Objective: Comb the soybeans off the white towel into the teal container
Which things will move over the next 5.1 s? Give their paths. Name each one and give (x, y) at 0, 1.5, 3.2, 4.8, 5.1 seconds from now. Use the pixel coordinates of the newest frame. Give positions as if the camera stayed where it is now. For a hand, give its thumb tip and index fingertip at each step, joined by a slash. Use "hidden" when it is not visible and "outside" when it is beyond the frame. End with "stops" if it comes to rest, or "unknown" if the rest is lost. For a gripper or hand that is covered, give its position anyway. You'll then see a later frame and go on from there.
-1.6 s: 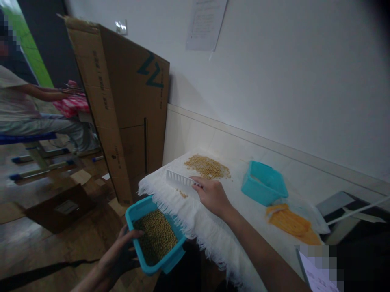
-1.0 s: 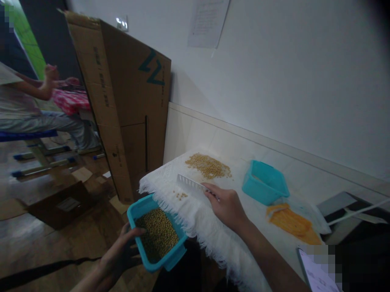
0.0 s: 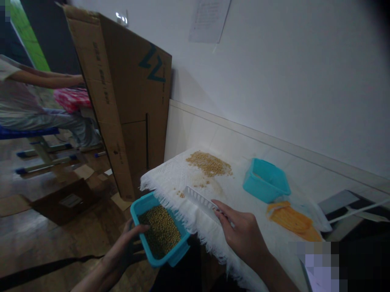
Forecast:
white plastic comb: (202, 201) (198, 192) (221, 188) (217, 204) (214, 205)
left hand: (151, 222)/(144, 216) (149, 221)/(144, 215) (155, 224)/(148, 219) (159, 225)/(151, 218) (158, 224)/(152, 219)
right hand: (220, 210)/(208, 202) (215, 200)/(205, 193) (234, 193)/(227, 186) (235, 212)/(225, 204) (233, 213)/(221, 205)

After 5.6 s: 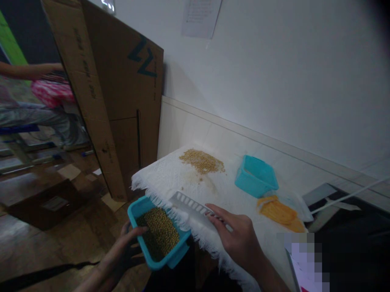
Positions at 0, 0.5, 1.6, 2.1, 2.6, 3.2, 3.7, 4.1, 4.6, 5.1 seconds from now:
white plastic comb: (194, 210) (198, 192) (189, 192) (179, 203) (216, 179) (216, 185) (215, 193) (215, 199) (214, 198) (210, 195)
right hand: (214, 215)/(203, 206) (215, 200)/(205, 192) (206, 198)/(195, 191) (199, 209)/(187, 202) (228, 184)/(223, 177) (228, 188)/(221, 181) (231, 199)/(223, 192) (233, 206)/(225, 198) (229, 201)/(221, 193) (227, 200)/(218, 193)

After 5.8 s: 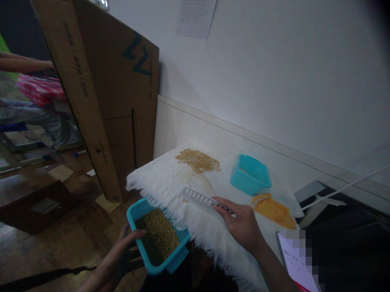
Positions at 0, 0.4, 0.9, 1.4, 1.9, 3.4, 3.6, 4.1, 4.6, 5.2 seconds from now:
white plastic comb: (199, 202) (193, 208) (209, 192) (212, 192) (203, 200) (207, 180) (206, 184) (206, 194) (200, 208) (180, 185)
right hand: (219, 205)/(209, 200) (213, 214)/(201, 208) (224, 196)/(216, 190) (227, 196)/(219, 191) (222, 203)/(213, 198) (219, 181)/(213, 176) (219, 185)/(212, 181) (221, 195)/(214, 190) (219, 211)/(211, 206) (192, 187)/(186, 180)

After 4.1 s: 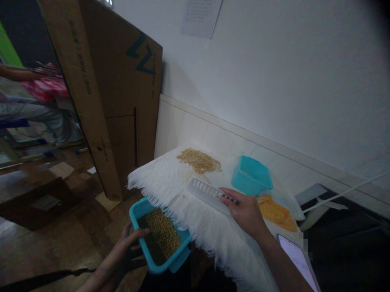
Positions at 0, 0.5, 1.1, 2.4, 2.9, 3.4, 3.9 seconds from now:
white plastic comb: (208, 195) (202, 209) (182, 185) (204, 184) (226, 193) (207, 173) (202, 179)
right hand: (223, 196)/(216, 191) (221, 212)/(213, 206) (194, 188)/(188, 180) (214, 185)/(211, 181) (238, 194)/(234, 190) (214, 183)/(210, 173) (211, 180)/(206, 178)

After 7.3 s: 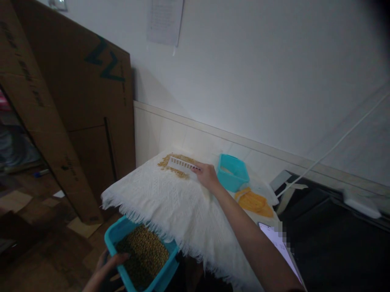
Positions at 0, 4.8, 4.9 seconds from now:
white plastic comb: (184, 167) (187, 194) (197, 202)
batch of soybeans: (175, 171) (171, 194) (172, 195)
right hand: (193, 169)/(188, 166) (204, 199)/(196, 197) (214, 206)/(206, 204)

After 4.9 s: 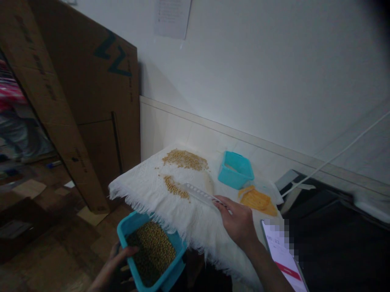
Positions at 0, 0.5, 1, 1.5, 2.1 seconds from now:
teal container with soybeans: (152, 251) (156, 256) (161, 262) stops
white plastic comb: (200, 195) (205, 211) (212, 212) (223, 204) (213, 215)
right hand: (218, 200)/(210, 198) (222, 216)/(210, 213) (232, 224)/(222, 217) (236, 207)/(230, 202) (230, 219)/(221, 215)

